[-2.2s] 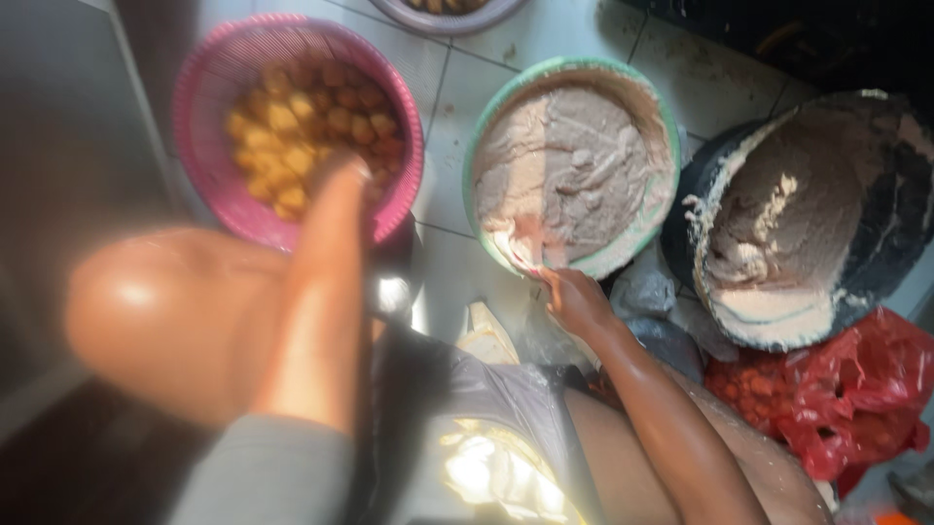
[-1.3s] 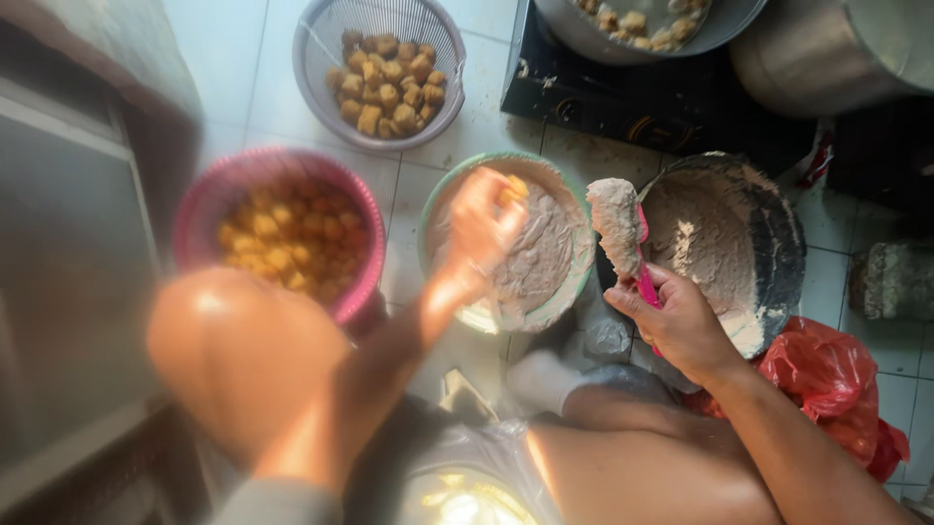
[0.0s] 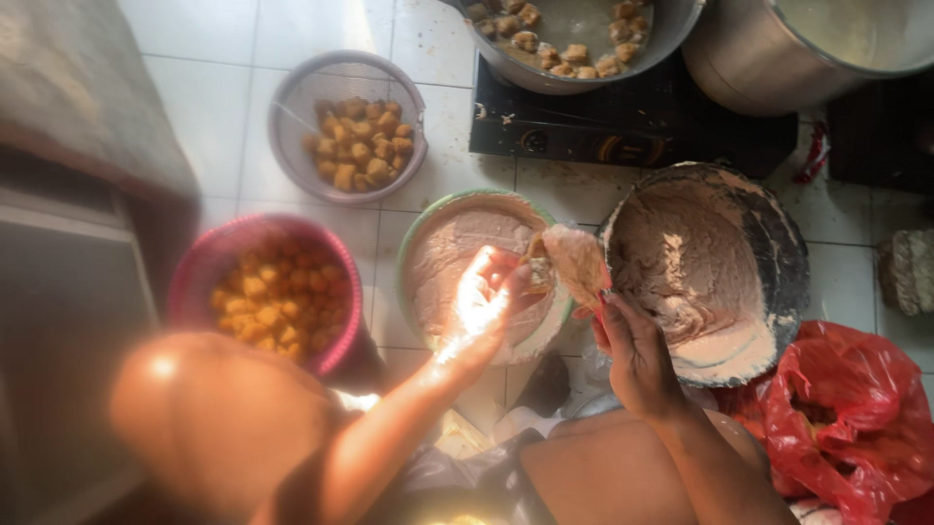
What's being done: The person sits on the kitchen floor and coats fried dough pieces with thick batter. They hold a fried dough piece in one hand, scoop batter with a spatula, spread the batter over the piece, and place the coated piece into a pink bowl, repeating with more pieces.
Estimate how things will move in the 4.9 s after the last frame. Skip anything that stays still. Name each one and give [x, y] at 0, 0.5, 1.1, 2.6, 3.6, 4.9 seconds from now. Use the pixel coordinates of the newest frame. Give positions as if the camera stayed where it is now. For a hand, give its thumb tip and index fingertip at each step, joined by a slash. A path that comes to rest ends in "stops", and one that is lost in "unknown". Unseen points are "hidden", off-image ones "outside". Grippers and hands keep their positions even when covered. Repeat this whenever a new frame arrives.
pink spatula: [587, 280] [588, 276] [557, 286] [646, 257] [601, 251] [605, 264]
fried dough piece: [537, 268] [531, 276] [481, 262] hidden hidden hidden
fried dough piece: hidden hidden hidden hidden [572, 307] [524, 259]
left hand: [526, 271]/[526, 270] [541, 308]/[535, 254] [489, 262]/[493, 240] [352, 298]/[342, 297] [556, 311]/[547, 282] [536, 280]/[504, 188]
right hand: [608, 306]/[583, 316] [611, 306]/[624, 293] [585, 309]/[588, 296] [662, 282]/[623, 288] [576, 308]/[577, 301] [633, 288]/[638, 286]

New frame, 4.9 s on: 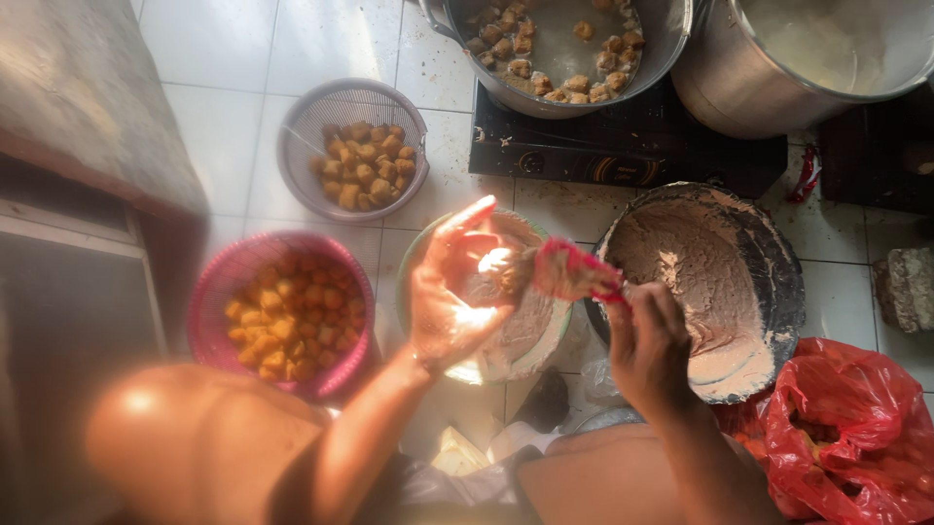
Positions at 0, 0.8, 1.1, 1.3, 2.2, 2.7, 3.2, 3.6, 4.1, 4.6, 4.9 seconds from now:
pink spatula: [590, 277] [585, 264] [613, 282] [612, 280] [458, 371] [510, 330] [530, 325] [536, 318] [506, 331] [516, 323] [526, 317]
fried dough piece: [506, 270] [472, 286] [505, 87] hidden hidden hidden hidden hidden hidden hidden hidden
fried dough piece: hidden hidden hidden hidden hidden [436, 307] [492, 360] [503, 353] [475, 306] [477, 310] [449, 286]
left hand: [519, 290]/[487, 202] [479, 291]/[471, 269] [494, 130]/[456, 112] [432, 130]/[424, 106] [320, 270]/[315, 266] [420, 298]/[438, 293] [491, 358]/[489, 346] [482, 358]/[491, 349] [465, 313]/[470, 302] [477, 333]/[466, 284] [449, 305]/[453, 277]
right hand: [616, 299]/[621, 297] [612, 298]/[590, 315] [632, 301]/[603, 315] [620, 304]/[593, 315] [477, 381]/[473, 376] [485, 356]/[487, 350] [495, 363]/[503, 361] [509, 352]/[508, 346] [524, 349]/[511, 360] [527, 353]/[534, 339] [545, 346]/[554, 335]

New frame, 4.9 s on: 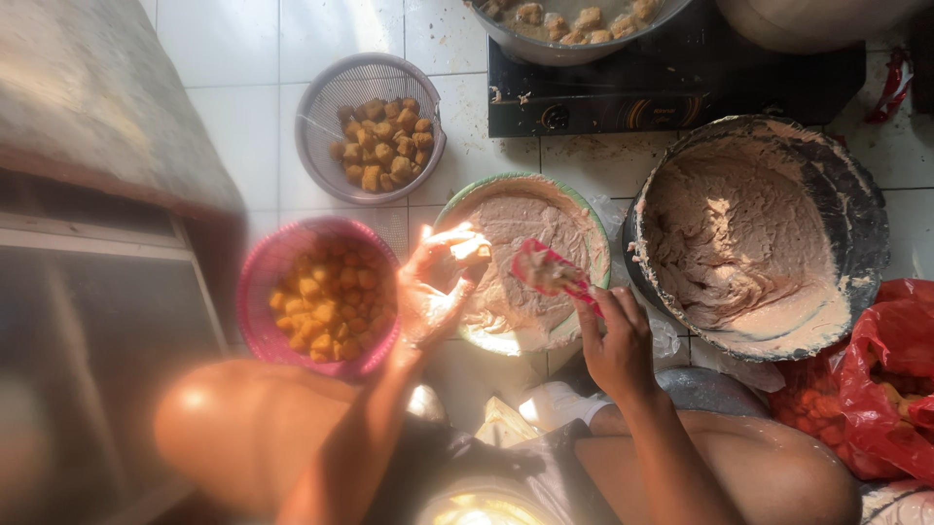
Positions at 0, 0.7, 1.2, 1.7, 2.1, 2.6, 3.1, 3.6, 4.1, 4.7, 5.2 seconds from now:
pink spatula: [558, 277] [582, 261] [602, 268] [606, 262] [581, 268] [594, 269] [569, 276] [583, 280] [599, 256] [597, 254] [577, 262]
fried dough piece: [471, 252] [489, 275] hidden hidden hidden hidden hidden hidden hidden hidden hidden
fried dough piece: hidden hidden hidden hidden [440, 249] [555, 315] [544, 285] [548, 286] [504, 273] hidden hidden
left hand: [474, 272]/[474, 243] [488, 267]/[487, 260] [416, 156]/[393, 131] [378, 268]/[374, 258] [442, 245]/[445, 240] [542, 306]/[547, 307] [540, 275]/[537, 269] [544, 300]/[536, 245] [511, 244]/[520, 244] [428, 222]/[417, 209] [399, 260]/[384, 251]
right hand: [580, 305]/[590, 293] [594, 293]/[572, 298] [614, 282]/[583, 290] [607, 275]/[581, 276] [552, 302]/[557, 300] [569, 304]/[572, 303] [587, 302]/[565, 310] [594, 303]/[596, 287] [609, 288]/[606, 282] [612, 280]/[588, 286] [590, 279]/[562, 286]

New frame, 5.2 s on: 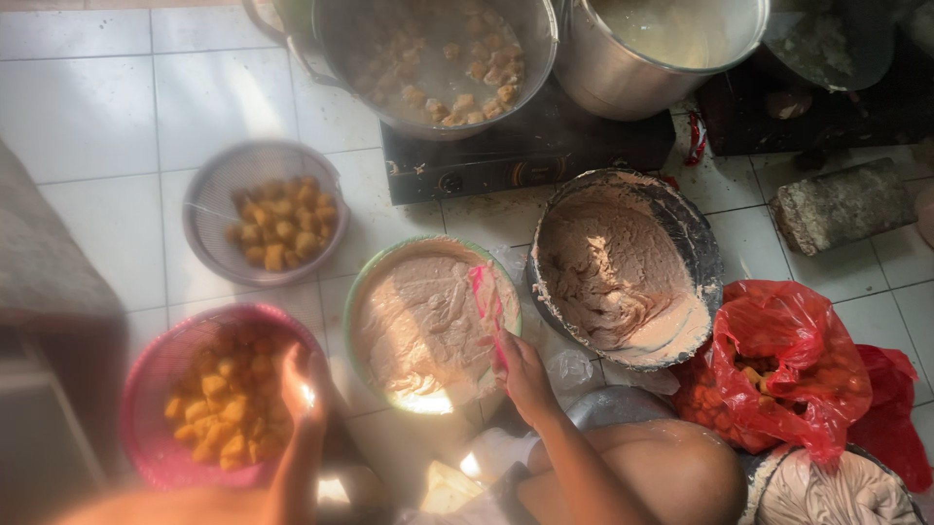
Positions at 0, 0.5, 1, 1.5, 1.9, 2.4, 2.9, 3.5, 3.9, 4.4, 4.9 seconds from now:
pink spatula: [492, 314] [486, 314] [482, 318] [464, 357] [433, 390] [442, 364] [457, 386] [521, 323] stops
green bowl of batter: [432, 324] [432, 324] [432, 324] [432, 324] [432, 324] [432, 324] [432, 324] [432, 324] [445, 318] [475, 274] [474, 279]
black bucket of batter: [625, 268] [625, 268] [625, 268] [625, 268] [625, 268] [625, 268] [625, 268] [622, 271] [628, 268] [668, 242] [701, 222]
left hand: [316, 344]/[298, 337] [330, 350]/[309, 337] [338, 355]/[313, 334] [289, 360]/[270, 349] [299, 379]/[289, 385] [288, 382]/[277, 388] [359, 363]/[334, 344] [356, 404]/[342, 381] [383, 367]/[388, 377] [436, 318]/[447, 328] [340, 347]/[344, 327]
right hand: [504, 334]/[480, 344] [500, 338]/[477, 348] [495, 344]/[475, 354] [477, 380]/[475, 366] [442, 396]/[440, 394] [445, 377]/[439, 375] [440, 383]/[439, 366] [569, 321]/[550, 334] [609, 303]/[578, 306] [676, 282]/[644, 281] [612, 239]/[626, 237]

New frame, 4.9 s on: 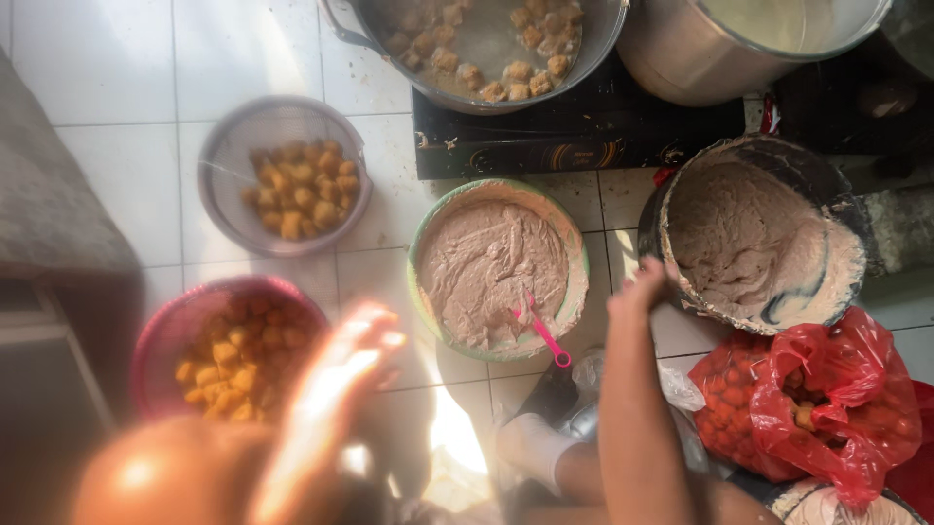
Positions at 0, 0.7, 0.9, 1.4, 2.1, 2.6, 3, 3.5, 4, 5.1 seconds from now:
pink spatula: [540, 330] [540, 330] [540, 330] [540, 330] [582, 259] [586, 255] [614, 287] [614, 289] [609, 271] [615, 286]
green bowl of batter: [498, 268] [498, 268] [492, 274] [518, 276] [554, 270] stops
pink basket of fried pieces: [233, 365] [221, 379] [263, 338] [323, 280] [362, 243] [386, 250] stops
left hand: [337, 356]/[345, 329] [299, 451]/[282, 445] [241, 395]/[230, 386] [283, 328]/[268, 307] [324, 287]/[316, 274] [277, 286]/[270, 272] [347, 386]/[340, 371] [350, 381]/[346, 372] [333, 366]/[330, 362] [376, 267]/[373, 255]
right hand: [655, 253]/[671, 250] [553, 328]/[573, 316] [542, 308]/[547, 302] [576, 272]/[585, 274] [572, 257]/[569, 239] [575, 241]/[573, 222] [602, 280]/[603, 252] [626, 316]/[645, 287] [636, 277]/[651, 279] [617, 300]/[608, 291]

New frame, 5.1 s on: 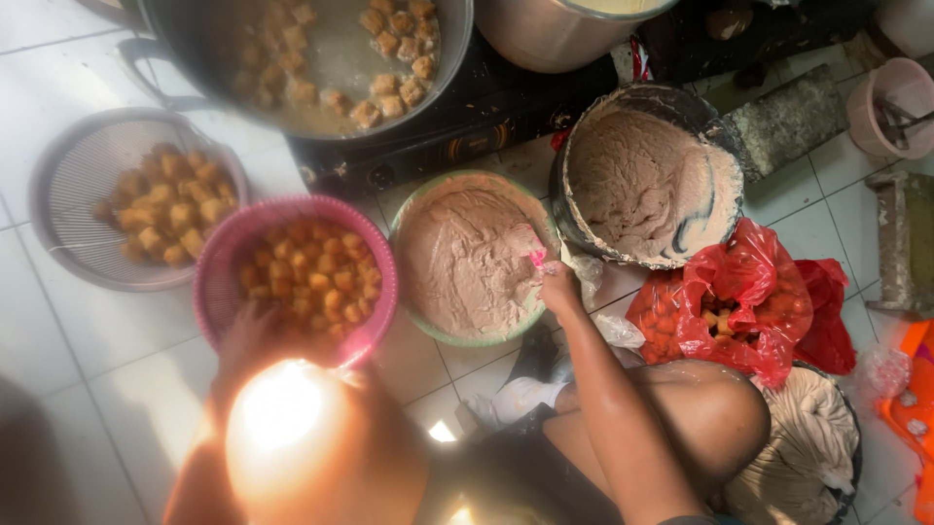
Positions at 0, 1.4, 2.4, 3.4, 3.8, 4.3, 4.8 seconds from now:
pink spatula: [534, 255] [599, 194] [633, 195] [641, 217] [632, 208] [636, 189] [563, 241]
fried dough piece: hidden [580, 250] [610, 266] [586, 209] [540, 154] outside outside
left hand: [292, 308]/[285, 297] [589, 253]/[582, 243] [600, 273]/[603, 257] [583, 229]/[568, 170] [548, 178]/[547, 164] outside [351, 257]/[346, 255]
right hand: [539, 269]/[529, 262] [594, 248]/[598, 243] [629, 259]/[626, 248] [659, 236]/[664, 215] [666, 232]/[671, 214] [666, 217]/[662, 206] [592, 256]/[580, 250]

